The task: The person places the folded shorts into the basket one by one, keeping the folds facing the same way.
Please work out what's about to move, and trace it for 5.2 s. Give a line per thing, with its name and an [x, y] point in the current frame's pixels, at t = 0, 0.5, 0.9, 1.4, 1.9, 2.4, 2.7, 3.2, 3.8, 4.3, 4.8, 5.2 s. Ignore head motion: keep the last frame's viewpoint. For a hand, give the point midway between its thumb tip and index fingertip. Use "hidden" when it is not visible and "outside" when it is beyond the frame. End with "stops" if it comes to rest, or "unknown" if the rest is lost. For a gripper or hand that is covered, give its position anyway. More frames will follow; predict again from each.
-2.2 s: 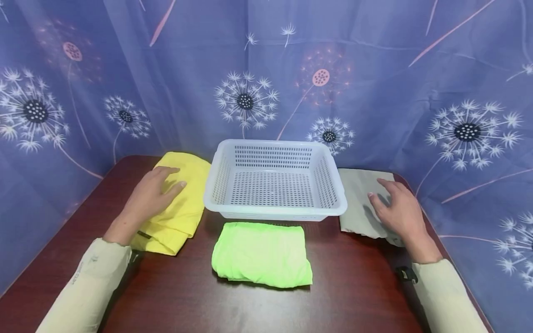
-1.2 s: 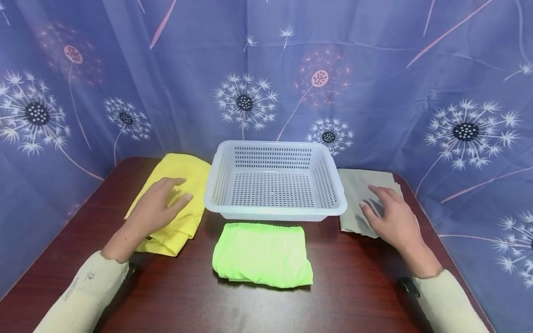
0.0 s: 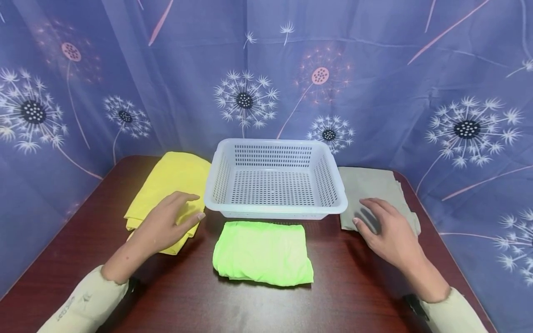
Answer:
left hand: [203, 206] [208, 214] [214, 221] [221, 226] [226, 231] [230, 231] [233, 233] [235, 237] [233, 239] [233, 245] [234, 236] [232, 236]
right hand: [360, 211] [356, 215] [351, 221] [341, 227] [333, 232] [324, 235] [317, 235] [309, 234] [298, 245] stops

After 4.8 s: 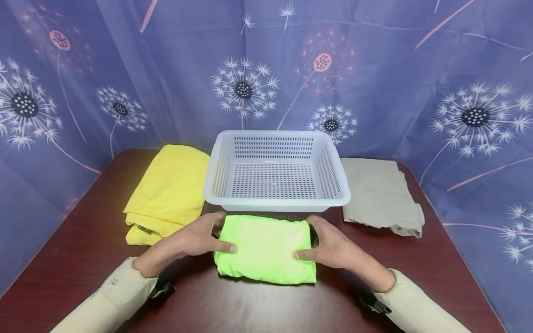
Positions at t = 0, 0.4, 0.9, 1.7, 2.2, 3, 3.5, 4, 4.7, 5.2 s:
folded neon green shorts: [266, 250] [266, 250] [265, 252] [265, 251] [265, 249] [267, 249] [268, 248] [268, 245] [269, 235] [272, 226]
left hand: [235, 230] [233, 231] [233, 231] [235, 230] [239, 232] [240, 230] [241, 228] [240, 219] [244, 221] [246, 214]
right hand: [301, 244] [301, 242] [300, 236] [295, 244] [295, 244] [297, 242] [298, 239] [298, 231] [300, 221] [304, 215]

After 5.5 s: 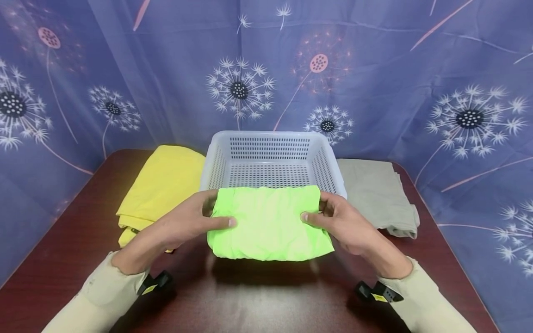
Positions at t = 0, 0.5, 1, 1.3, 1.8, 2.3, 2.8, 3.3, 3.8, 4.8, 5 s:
folded neon green shorts: [269, 223] [271, 214] [272, 205] [273, 199] [274, 190] [275, 185] [275, 179] [275, 175] stops
left hand: [243, 211] [245, 203] [247, 192] [247, 183] [248, 175] [250, 170] [244, 160] [240, 158] [242, 156] [251, 158] [252, 159]
right hand: [301, 211] [302, 202] [304, 194] [306, 190] [305, 180] [305, 175] [305, 170] [305, 167] [305, 163] stops

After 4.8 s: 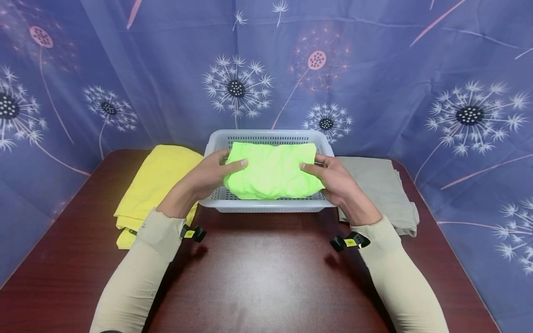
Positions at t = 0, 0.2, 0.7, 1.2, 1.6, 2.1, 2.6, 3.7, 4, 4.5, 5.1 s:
folded neon green shorts: [273, 170] [273, 171] [273, 171] [273, 173] [274, 175] [274, 177] [274, 179] stops
left hand: [249, 157] [250, 159] [252, 163] [254, 166] [250, 165] [250, 168] [253, 168] [249, 179] [252, 176] [252, 179] [251, 174]
right hand: [301, 162] [301, 162] [300, 163] [298, 166] [297, 167] [298, 170] [299, 171] [306, 176] stops

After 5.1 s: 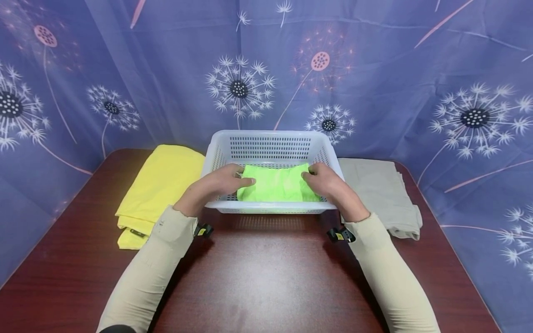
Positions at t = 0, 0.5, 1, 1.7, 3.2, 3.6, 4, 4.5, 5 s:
left hand: [253, 175] [253, 171] [251, 170] [250, 171] [241, 193] [239, 199] [237, 201] stops
right hand: [311, 176] [310, 177] [311, 178] [310, 174] [345, 160] [360, 162] [374, 167] [386, 174] [390, 183]

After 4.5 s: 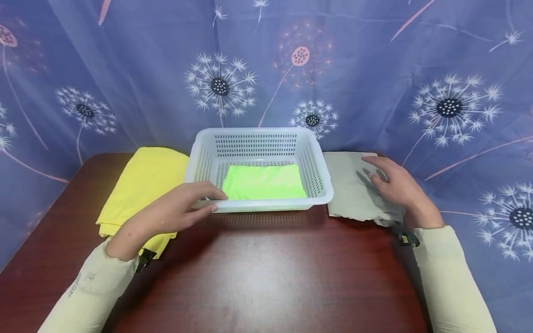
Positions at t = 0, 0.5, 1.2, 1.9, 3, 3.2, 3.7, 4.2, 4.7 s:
folded grey shorts: [363, 187] [363, 187] [362, 187] [361, 188] [360, 194] [360, 195] [361, 197] [362, 201] [363, 203]
right hand: [369, 166] [373, 175] [366, 184] [361, 187] [362, 193] [362, 194] [364, 197] stops

